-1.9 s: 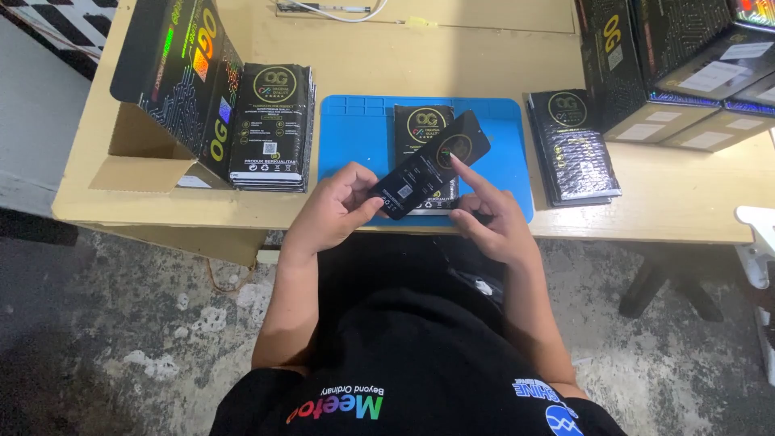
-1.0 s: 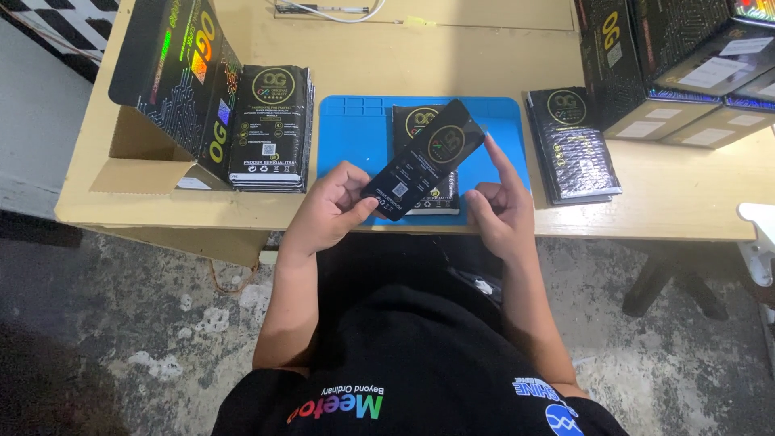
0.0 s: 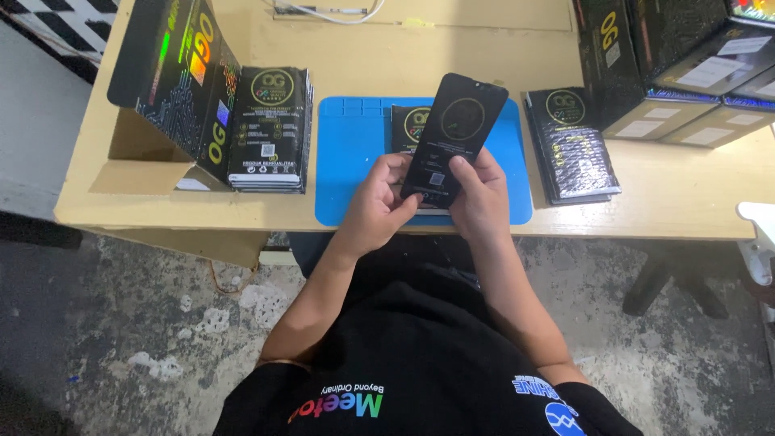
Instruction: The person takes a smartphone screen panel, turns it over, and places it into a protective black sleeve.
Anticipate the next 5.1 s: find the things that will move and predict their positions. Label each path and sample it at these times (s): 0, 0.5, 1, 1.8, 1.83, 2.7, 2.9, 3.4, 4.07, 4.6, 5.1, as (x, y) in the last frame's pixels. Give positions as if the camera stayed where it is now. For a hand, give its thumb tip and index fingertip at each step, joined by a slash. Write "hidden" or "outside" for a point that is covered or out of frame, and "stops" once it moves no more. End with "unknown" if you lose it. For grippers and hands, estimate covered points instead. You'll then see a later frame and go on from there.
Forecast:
black smartphone screen panel: (454, 140) (454, 145) (457, 145) (425, 135) (426, 135) (429, 135) (431, 134) (423, 134) (363, 132) (368, 135) (375, 136)
left hand: (420, 195)/(414, 162) (418, 198)/(418, 164) (419, 201)/(419, 169) (412, 194)/(406, 160) (412, 194)/(406, 160) (414, 196)/(403, 167) (418, 197)/(409, 162) (431, 212)/(415, 142) (373, 190)/(360, 132) (378, 218)/(361, 134) (382, 224)/(368, 135)
right hand: (457, 157)/(448, 142) (482, 148)/(449, 141) (472, 152)/(445, 148) (432, 171)/(419, 160) (434, 171)/(420, 161) (437, 173)/(423, 159) (440, 174)/(427, 158) (421, 190)/(418, 155) (401, 225)/(387, 199) (402, 227)/(384, 208) (407, 226)/(387, 209)

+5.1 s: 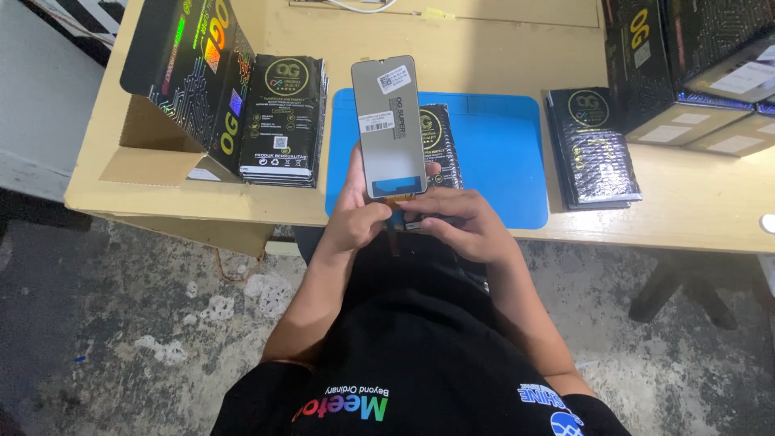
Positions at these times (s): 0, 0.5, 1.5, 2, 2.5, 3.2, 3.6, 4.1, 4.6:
black smartphone screen panel: (390, 127) (397, 130) (350, 114) (342, 114) (380, 124) (395, 130) (398, 132) (401, 131) (404, 130)
left hand: (393, 218)/(382, 126) (394, 224)/(395, 128) (375, 176)/(340, 118) (373, 175)/(332, 117) (392, 212)/(374, 126) (409, 203)/(393, 133) (408, 202)/(395, 133) (394, 192)/(389, 132) (405, 191)/(400, 133)
right hand: (419, 221)/(399, 203) (413, 230)/(393, 211) (422, 238)/(402, 237) (438, 246)/(418, 248) (422, 238)/(413, 210) (423, 238)/(419, 221) (425, 241)/(420, 220) (430, 217)/(453, 158) (393, 215)/(436, 137)

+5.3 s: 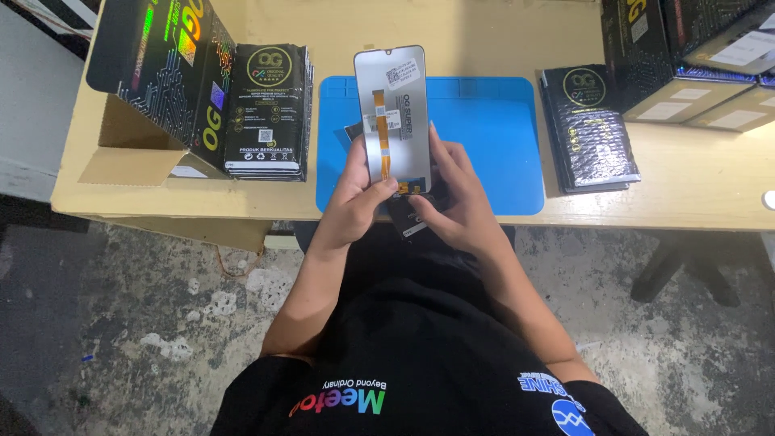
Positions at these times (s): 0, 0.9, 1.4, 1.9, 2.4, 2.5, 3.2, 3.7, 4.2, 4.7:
black smartphone screen panel: (394, 121) (393, 121) (411, 141) (452, 182) (456, 197) (456, 196) (450, 171) (449, 156) (468, 152) (462, 153)
left hand: (395, 180)/(389, 124) (402, 182)/(389, 121) (407, 198)/(409, 143) (411, 229)/(434, 163) (412, 237)/(445, 175) (411, 236)/(444, 174) (415, 222)/(439, 165) (425, 219)/(441, 151) (448, 223)/(457, 159) (448, 232)/(460, 223)
right hand: (409, 197)/(430, 127) (411, 195)/(437, 140) (440, 188)/(433, 186) (500, 176)/(498, 169) (526, 185)/(506, 163) (526, 186)/(502, 147) (502, 161)/(512, 127) (434, 171)/(506, 97) (470, 163)/(500, 119) (458, 172)/(484, 111)

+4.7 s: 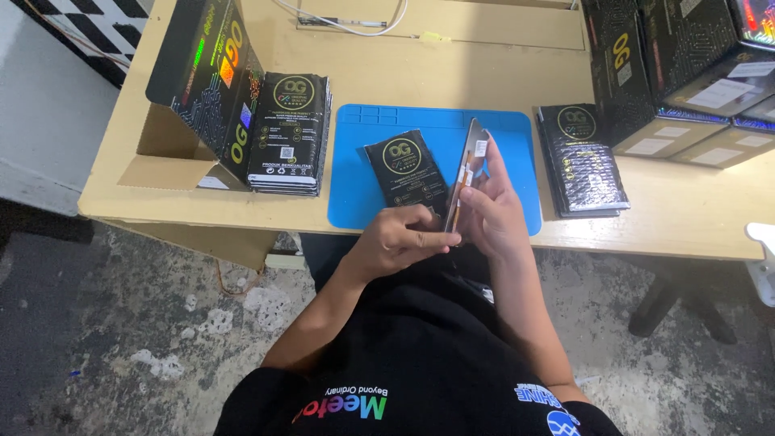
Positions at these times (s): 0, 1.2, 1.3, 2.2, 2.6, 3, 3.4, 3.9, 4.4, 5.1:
black smartphone screen panel: (466, 177) (426, 230) (427, 230) (453, 213) (480, 192) (490, 184) (482, 183) (440, 141) (459, 158) (554, 157)
left hand: (453, 248)/(464, 239) (396, 211)/(401, 193) (396, 207)/(399, 186) (445, 256)/(435, 187) (440, 264)/(443, 205) (441, 237)/(458, 227) (439, 233)/(450, 228) (408, 195)/(412, 190) (414, 201)/(416, 194) (420, 244)/(447, 226)
right hand: (462, 194)/(486, 141) (414, 259)/(421, 164) (414, 257)/(426, 163) (435, 233)/(468, 147) (462, 208)/(487, 159) (472, 193)/(493, 160) (478, 195)/(492, 161) (490, 212)/(486, 140) (461, 207)/(449, 184) (548, 181)/(545, 183)

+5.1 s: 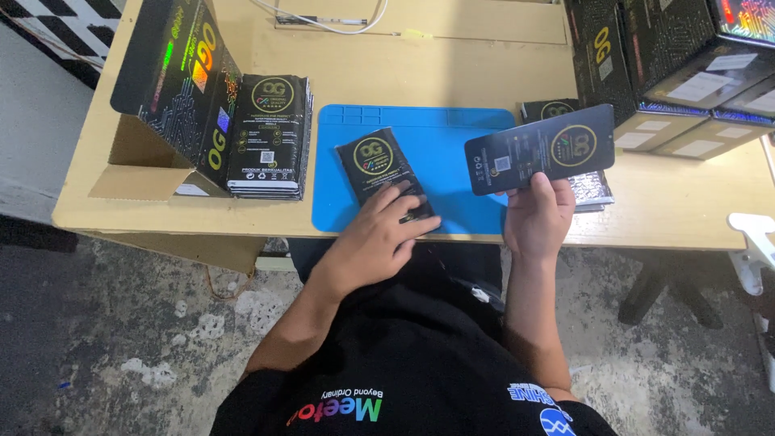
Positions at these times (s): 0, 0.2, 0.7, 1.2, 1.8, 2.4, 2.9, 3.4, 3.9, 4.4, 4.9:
black smartphone screen panel: (540, 149) (529, 155) (529, 155) (537, 159) (527, 168) (484, 174) (491, 180) hidden hidden hidden hidden
black protective sleeve with gold logo: (387, 184) (402, 192) (400, 195) (413, 214) (418, 221) (438, 210) (444, 212) (456, 198) (519, 159) (599, 137) (582, 140)
left hand: (409, 241)/(436, 222) (372, 250)/(404, 251) (428, 233)/(399, 166) (408, 252)/(426, 180) (408, 250)/(439, 182) (436, 246)/(436, 167) (448, 252)/(441, 170) (460, 249)/(421, 153) (449, 242)/(412, 152) (356, 242)/(362, 232) (286, 197)/(278, 166)
right hand: (535, 173)/(533, 175) (520, 175)/(518, 180) (526, 181)/(516, 180) (548, 176)/(533, 168) (536, 181)/(525, 181) (500, 203)/(497, 163) (491, 232)/(486, 186) (457, 277)/(461, 198) (542, 215)/(547, 180) (603, 171)/(609, 153) (581, 169)/(593, 158)

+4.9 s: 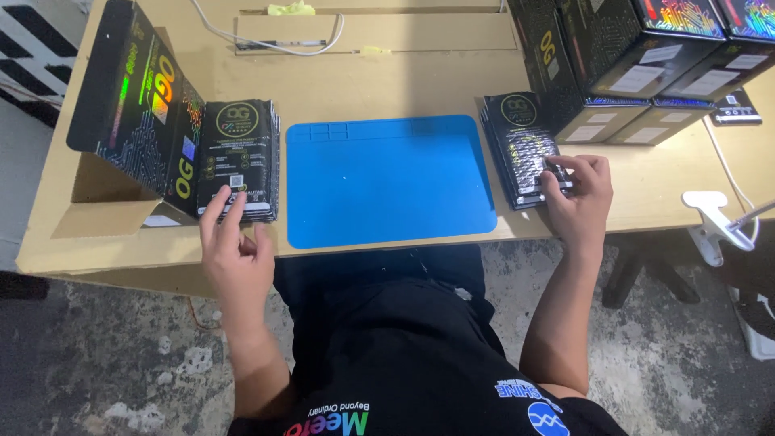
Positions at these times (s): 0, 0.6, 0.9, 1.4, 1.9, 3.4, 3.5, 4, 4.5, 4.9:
black protective sleeve with gold logo: (237, 156) (269, 192) (362, 193) (386, 198) (384, 202) (373, 185) (374, 186) (382, 178) stops
black smartphone screen panel: hidden hidden hidden hidden hidden (484, 133) (476, 136) (419, 194) (402, 196) (403, 192)
left hand: (255, 227)/(243, 197) (257, 232)/(272, 231) (320, 244)/(327, 242) (380, 249)/(358, 180) (368, 239)/(352, 175) (381, 216)/(329, 169) (384, 221)/(342, 185) (355, 222)/(353, 190) (357, 228)/(357, 220) (361, 236)/(359, 207)
right hand: (539, 170)/(549, 159) (572, 183)/(564, 186) (497, 218)/(481, 205) (435, 200)/(455, 192) (443, 196)/(443, 190) (511, 174)/(505, 166) (504, 179)/(500, 171) (456, 200)/(445, 197) (464, 195)/(462, 184) (468, 189)/(469, 182)

